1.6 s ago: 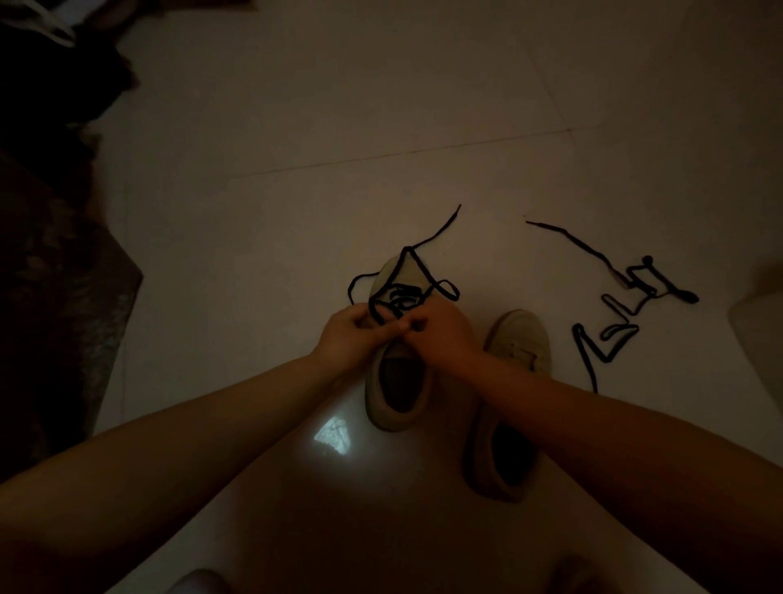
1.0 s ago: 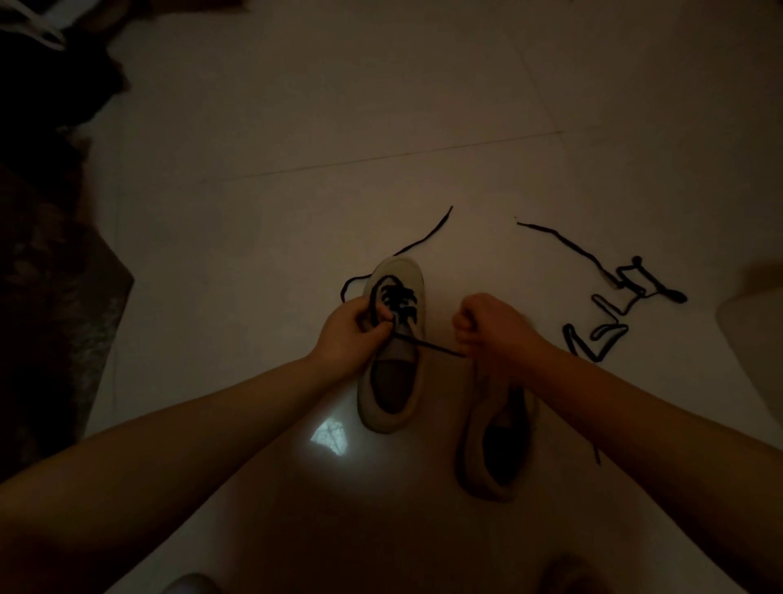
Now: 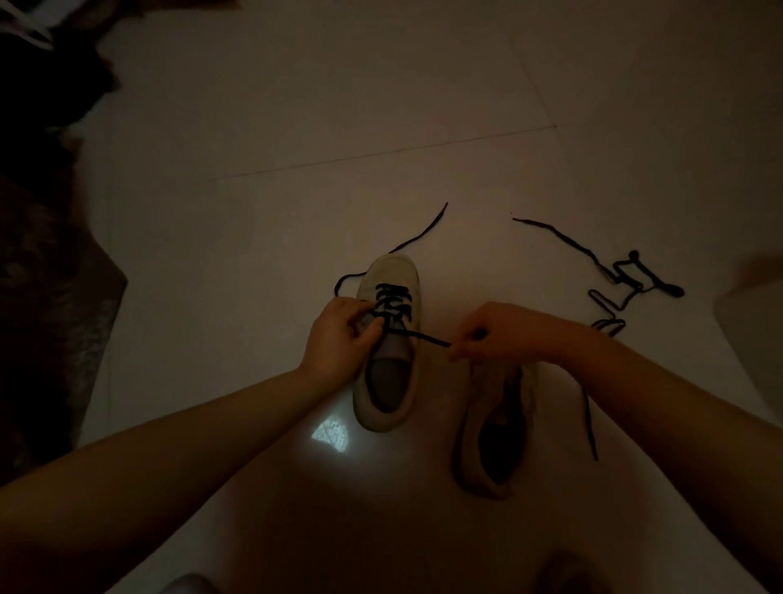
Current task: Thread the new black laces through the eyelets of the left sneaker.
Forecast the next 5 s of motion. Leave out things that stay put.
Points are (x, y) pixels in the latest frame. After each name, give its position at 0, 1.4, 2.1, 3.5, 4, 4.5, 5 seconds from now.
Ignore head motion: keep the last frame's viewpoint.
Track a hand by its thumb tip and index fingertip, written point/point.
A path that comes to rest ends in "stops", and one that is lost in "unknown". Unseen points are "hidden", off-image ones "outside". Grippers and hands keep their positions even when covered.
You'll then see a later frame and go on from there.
beige sneaker: (388, 343) (388, 359) (387, 360) (389, 357) stops
black shoelace: (394, 309) (402, 324) (384, 328) (395, 316) stops
left hand: (379, 313)/(373, 299) (410, 284)/(416, 279) (404, 380)/(401, 379) (370, 258)/(369, 279) (338, 258)/(350, 278) (414, 356)/(407, 364) (412, 339)/(405, 367)
right hand: (444, 351)/(444, 356) (409, 308)/(407, 299) (396, 319)/(382, 316) (490, 263)/(495, 240) (500, 287)/(499, 299) (445, 328)/(446, 318) (425, 347)/(427, 329)

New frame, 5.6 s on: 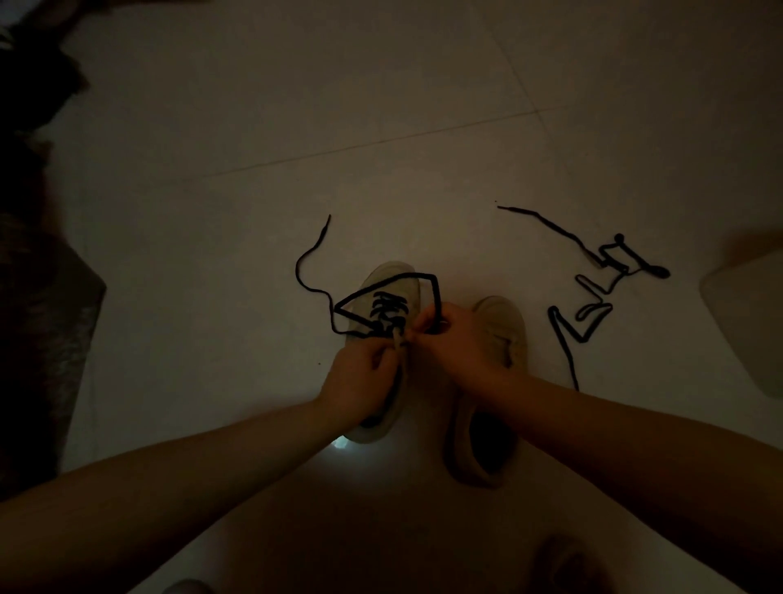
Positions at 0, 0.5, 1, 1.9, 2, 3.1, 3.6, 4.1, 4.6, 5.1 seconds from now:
beige sneaker: (380, 350) (379, 351) (379, 357) (397, 350) (396, 351) (399, 351) (407, 341) stops
black shoelace: (387, 311) (388, 314) (391, 320) (404, 320) (402, 320) (404, 320) (398, 310) (384, 294) (393, 294) (397, 306)
left hand: (391, 344)/(397, 352) (389, 353)/(385, 358) (367, 346)/(363, 356) (327, 367)/(294, 375) (357, 342)/(330, 345) (385, 345)/(382, 368) (333, 303)/(320, 321) (357, 229)/(380, 237) (397, 316)/(407, 314) (374, 335)/(369, 326)
right hand: (407, 334)/(415, 326) (392, 336)/(395, 326) (399, 341)/(397, 337) (423, 324)/(428, 317) (422, 324)/(428, 317) (421, 356)/(432, 310) (434, 334)/(449, 296) (366, 321)/(358, 330) (380, 261)/(365, 271) (417, 334)/(412, 345)

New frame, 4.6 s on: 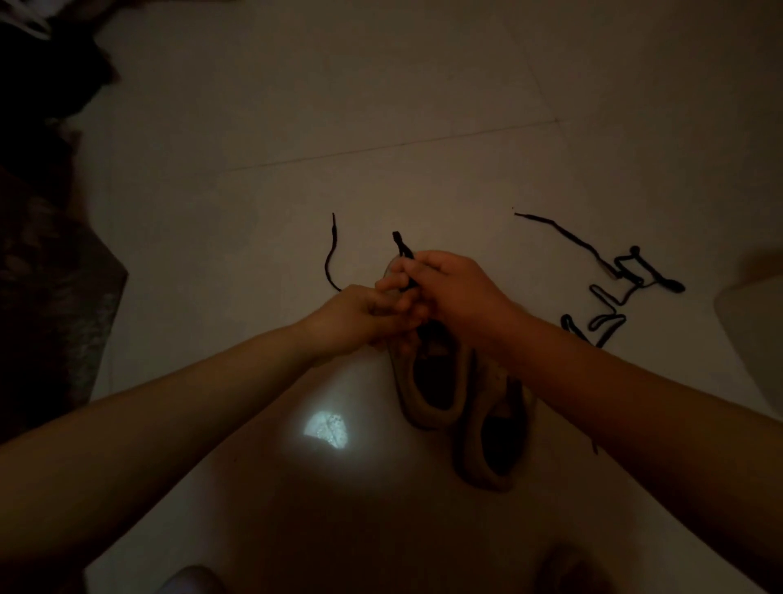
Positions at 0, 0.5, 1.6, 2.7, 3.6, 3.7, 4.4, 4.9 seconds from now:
black shoelace: (414, 294) (414, 307) (416, 306) (420, 308) (425, 310) (426, 309) (422, 315) (407, 315)
left hand: (416, 316)/(425, 315) (390, 334)/(387, 324) (400, 332)/(397, 335) (414, 325)/(402, 322) (416, 328)/(410, 318) (419, 327)/(411, 320) (399, 332)/(397, 319) (382, 307)/(371, 320)
right hand: (402, 261)/(387, 270) (433, 335)/(427, 345) (425, 350)/(416, 354) (488, 290)/(493, 300) (489, 292)/(515, 313) (461, 333)/(482, 356) (360, 435)/(360, 412) (406, 325)/(403, 313)

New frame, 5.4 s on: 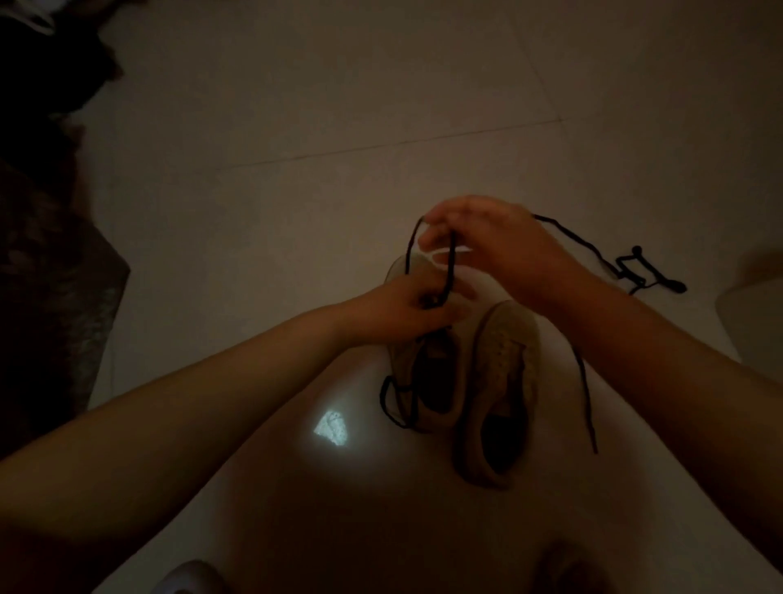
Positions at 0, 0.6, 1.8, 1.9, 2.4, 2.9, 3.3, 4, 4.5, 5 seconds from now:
beige sneaker: (425, 345) (425, 345) (422, 342) (423, 343) (413, 330) stops
black shoelace: (431, 298) (424, 307) (427, 304) (428, 304) (418, 305) (424, 302) (419, 302) (416, 305) (425, 310) (428, 291)
left hand: (463, 308)/(468, 306) (372, 240)/(381, 256) (445, 339)/(444, 346) (442, 341)/(437, 352) (359, 306)/(351, 306) (407, 430)/(400, 450) (411, 411)/(398, 416) (402, 331)/(396, 353) (430, 265)/(427, 275) (422, 286)/(397, 324)
right hand: (451, 215)/(427, 221) (512, 297)/(511, 306) (446, 333)/(450, 321) (438, 344)/(443, 329) (432, 323)/(440, 322) (432, 316)/(450, 320) (428, 314)/(444, 325) (411, 328)/(408, 341) (436, 279)/(425, 317) (470, 243)/(446, 276)

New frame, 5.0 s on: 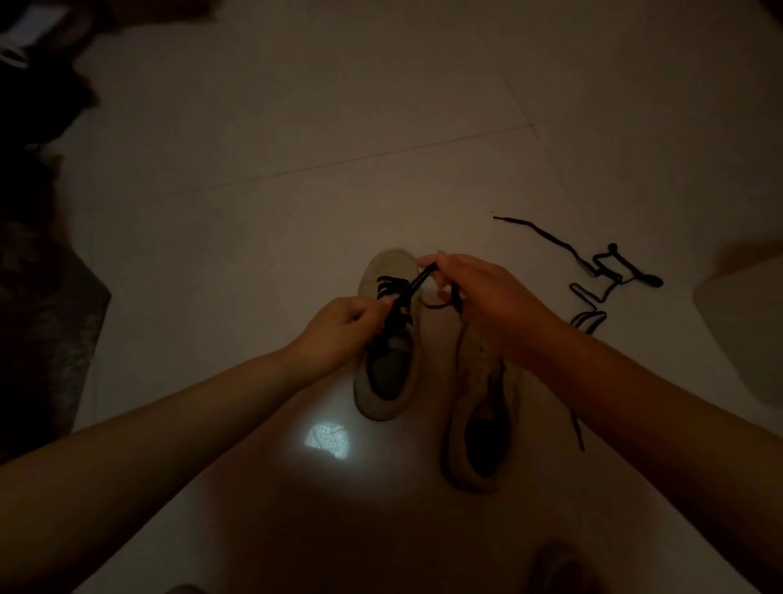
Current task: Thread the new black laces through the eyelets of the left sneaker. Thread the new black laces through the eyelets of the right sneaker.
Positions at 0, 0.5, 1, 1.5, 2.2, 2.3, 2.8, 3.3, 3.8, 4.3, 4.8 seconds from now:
beige sneaker: (388, 334) (388, 334) (386, 336) (385, 331) (379, 320) (381, 317) (353, 312) (288, 335) stops
beige sneaker: (483, 398) (483, 398) (483, 398) (483, 398) (483, 398) (483, 398) (483, 398) (451, 391) (402, 390) (391, 403) (391, 403)
black shoelace: (401, 300) (400, 315) (395, 314) (391, 314) (282, 316) stops
black shoelace: (599, 288) (599, 288) (599, 288) (599, 288) (599, 288) (599, 288) (608, 290) (590, 288) (574, 292) (475, 309) (501, 290)
left hand: (395, 296)/(374, 334) (376, 329)/(383, 357) (386, 366)/(388, 333) (392, 398)/(373, 388) (430, 383)/(415, 358) (463, 363)/(444, 343) (387, 368)/(392, 341) (430, 379)/(380, 364) (411, 405)/(387, 359) (404, 297)/(396, 289) (347, 271)/(340, 273)
right hand: (438, 251)/(418, 284) (417, 290)/(411, 290) (392, 369)/(379, 354) (395, 401)/(401, 413) (477, 318)/(466, 315) (534, 313)/(534, 313) (536, 326)/(536, 327) (474, 327)/(475, 331) (409, 327)/(412, 333) (399, 285)/(390, 286) (410, 302)/(403, 313)

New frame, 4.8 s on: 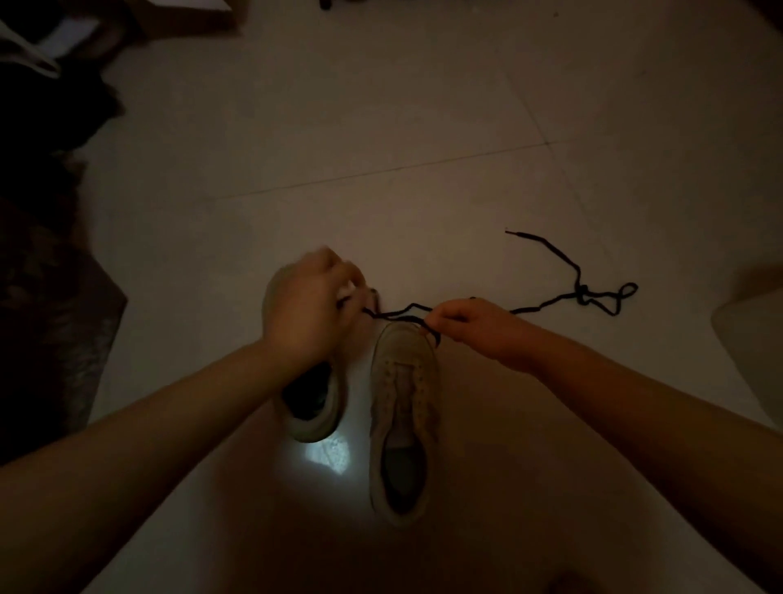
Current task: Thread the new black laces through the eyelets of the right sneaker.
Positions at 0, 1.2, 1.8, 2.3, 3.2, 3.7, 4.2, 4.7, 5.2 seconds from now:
beige sneaker: (405, 420) (409, 420) (409, 422) (409, 422) (404, 412) (407, 409) (407, 404) (412, 401) (434, 389)
black shoelace: (520, 310) (496, 309) (496, 309) (496, 309) (495, 309) (514, 312) (527, 311) (529, 310) (509, 314)
left hand: (366, 286)/(358, 287) (416, 366)/(414, 368) (413, 368)/(414, 367) (416, 368)/(417, 361) (421, 369)/(415, 373) (421, 460)/(423, 465) (436, 406)/(429, 412) (405, 353)/(388, 357) (412, 375)/(402, 364)
right hand: (427, 318)/(419, 329) (426, 364)/(441, 360) (423, 361)/(432, 356) (422, 365)/(422, 363) (413, 382)/(437, 346) (424, 372)/(440, 346) (422, 385)/(416, 374) (482, 326)/(457, 317) (513, 252)/(512, 239)

